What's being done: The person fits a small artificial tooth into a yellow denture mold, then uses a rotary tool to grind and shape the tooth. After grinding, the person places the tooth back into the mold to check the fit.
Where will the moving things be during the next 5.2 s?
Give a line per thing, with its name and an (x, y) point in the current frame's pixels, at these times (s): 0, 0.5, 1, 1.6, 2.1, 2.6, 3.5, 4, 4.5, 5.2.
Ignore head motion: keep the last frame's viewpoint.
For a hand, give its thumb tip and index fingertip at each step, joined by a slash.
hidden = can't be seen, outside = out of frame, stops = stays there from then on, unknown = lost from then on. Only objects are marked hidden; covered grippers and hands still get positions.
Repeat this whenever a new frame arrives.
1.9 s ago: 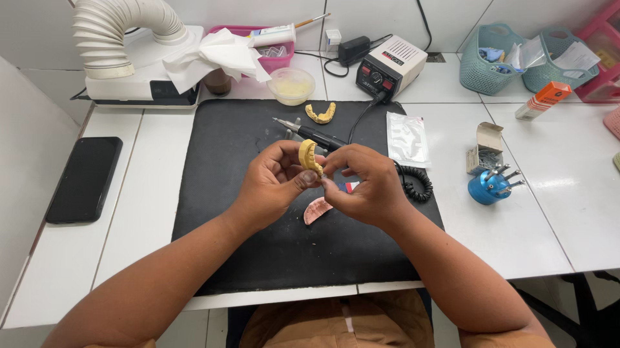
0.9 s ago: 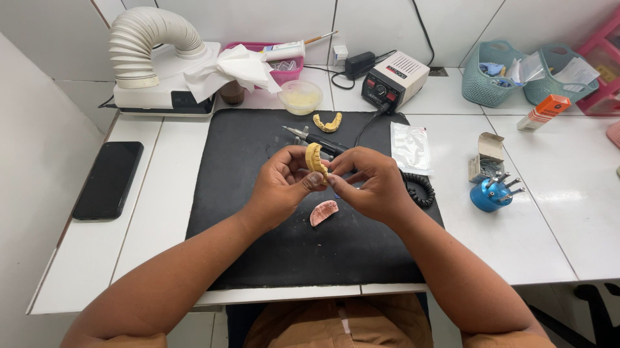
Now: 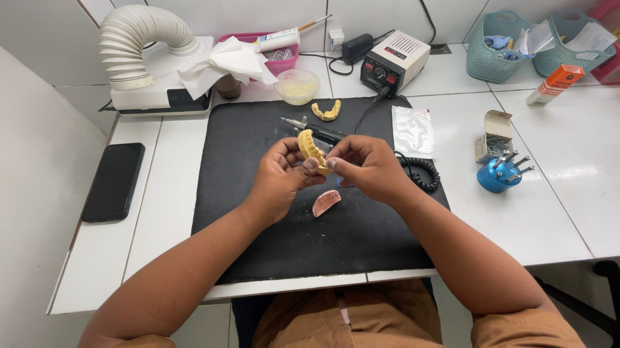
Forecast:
yellow partial dental mold: (310, 150) (306, 152) (306, 152) (309, 155) (315, 146) (301, 173) (306, 188) stops
pink dental mold: (326, 202) (326, 202) (326, 202) (326, 202) (326, 202) (326, 202) (320, 173) (315, 175) (307, 163) (306, 165)
small white artificial tooth: (325, 161) (323, 154) (321, 161) (325, 155) (328, 150) (310, 170) (318, 180) stops
left hand: (314, 159)/(314, 146) (309, 155)/(307, 142) (306, 157)/(306, 138) (317, 173)/(309, 129) (310, 154)/(310, 125) (294, 183)/(289, 174) (287, 209)/(291, 184) (315, 177)/(320, 166) (314, 164)/(311, 159) (315, 167)/(312, 162)
right hand: (328, 164)/(330, 162) (324, 171)/(329, 149) (325, 170)/(333, 148) (323, 178)/(329, 170) (332, 163)/(336, 148) (341, 204)/(333, 186) (326, 180)/(328, 165) (319, 180)/(324, 168) (331, 187)/(329, 171) (361, 179)/(354, 168)

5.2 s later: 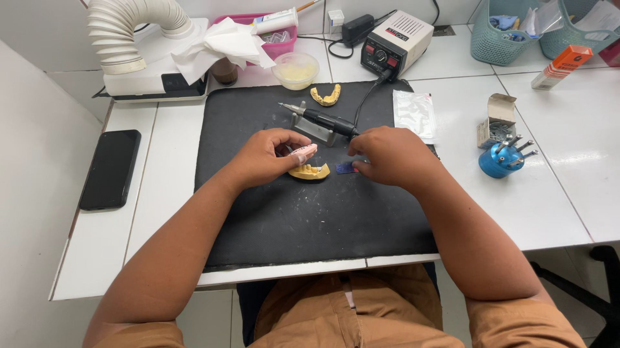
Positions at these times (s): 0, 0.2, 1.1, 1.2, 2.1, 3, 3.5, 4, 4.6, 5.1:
blue, red and white articulating paper: (347, 167) (346, 166) (341, 168) (342, 168) (345, 167) (327, 143) (325, 156) (318, 166) stops
left hand: (313, 154)/(310, 149) (313, 154)/(310, 148) (308, 158)/(312, 144) (308, 158)/(312, 145) (310, 157)/(311, 146) (305, 153)/(312, 137) (311, 154)/(314, 143) (313, 161)/(315, 151) (306, 173)/(316, 160) (308, 170)/(308, 161)
right hand: (361, 166)/(353, 155) (351, 172)/(344, 158) (353, 168)/(351, 164) (351, 169)/(349, 157) (352, 174)/(352, 161) (333, 148)/(340, 141) (333, 159)/(334, 154) (330, 168)/(326, 164) (327, 172)/(325, 168) (324, 181)/(319, 162)

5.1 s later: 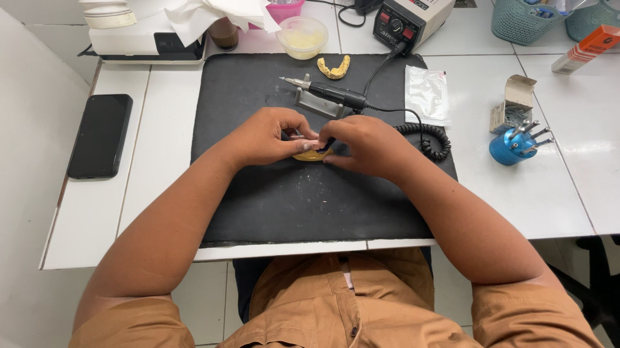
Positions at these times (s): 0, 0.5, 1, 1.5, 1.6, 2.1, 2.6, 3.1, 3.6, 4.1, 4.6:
yellow partial dental mold: (311, 156) (310, 151) (317, 136) (319, 134) (316, 123) (339, 110) (336, 119) (334, 117) (339, 123) (343, 124) (349, 127)
pink dental mold: (306, 143) (309, 141) (312, 124) (312, 123) (309, 113) (321, 114) (320, 114) (319, 112) (321, 125) (316, 119) (297, 133)
blue, red and white articulating paper: (326, 146) (325, 141) (329, 125) (330, 116) (327, 105) (333, 95) (331, 92) (327, 90) (326, 100) (327, 90) (331, 129)
left hand: (312, 150)/(312, 140) (302, 161)/(307, 136) (310, 146)/(315, 115) (319, 148)/(319, 107) (317, 136)/(311, 94) (328, 134)/(317, 101) (323, 127)/(321, 112) (321, 124)/(323, 111) (319, 144)/(329, 121) (311, 120)/(327, 110) (305, 143)/(304, 130)
right hand: (328, 163)/(325, 142) (331, 158)/(324, 135) (330, 149)/(328, 113) (328, 141)/(336, 105) (329, 129)/(357, 83) (342, 120)/(331, 119) (339, 122)/(326, 119) (332, 122)/(328, 125) (343, 127)/(335, 132) (359, 116)/(335, 123) (366, 111)/(334, 119)

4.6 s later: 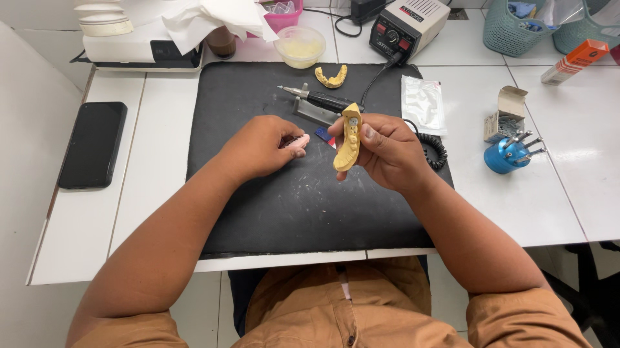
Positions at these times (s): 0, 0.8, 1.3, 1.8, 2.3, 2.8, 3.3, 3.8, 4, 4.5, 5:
yellow partial dental mold: (350, 139) (331, 143) (336, 150) (325, 170) (322, 176) stops
small white artificial tooth: (353, 123) (324, 133) (326, 142) (341, 125) (329, 145) (326, 143) (267, 99) (290, 119) (299, 141) (307, 165) (329, 175)
black and silver rotary handpiece: (321, 101) (321, 101) (321, 101) (321, 101) (321, 101) (321, 101) (314, 105) outside (381, 14) (406, 11) (360, 154)
left hand: (304, 153)/(303, 140) (321, 146)/(321, 122) (322, 153)/(324, 133) (314, 171)/(310, 157) (319, 151)/(329, 144) (321, 150)/(328, 144) (262, 102)/(266, 102) (286, 124)/(290, 122) (297, 145)/(299, 142) (306, 168)/(305, 161) (335, 184)/(326, 167)
right hand: (367, 124)/(334, 131) (344, 125)/(326, 134) (329, 152)/(332, 138) (340, 132)/(346, 124) (333, 152)/(336, 141) (334, 150)/(328, 136) (317, 120)/(320, 102) (385, 4)/outside (378, 37)/(392, 22) (410, 12)/(401, 30) (356, 159)/(351, 145)

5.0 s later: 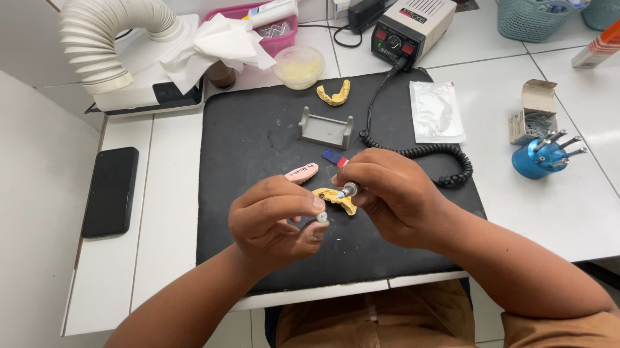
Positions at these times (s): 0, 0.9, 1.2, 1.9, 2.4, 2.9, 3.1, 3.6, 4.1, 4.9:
black and silver rotary handpiece: (353, 189) (358, 212) stops
left hand: (330, 225)/(317, 208) (338, 231)/(318, 222) (339, 234)/(319, 224) (336, 232)/(318, 222) stops
right hand: (350, 192)/(341, 180) (317, 242)/(373, 208) (318, 240)/(375, 207) stops

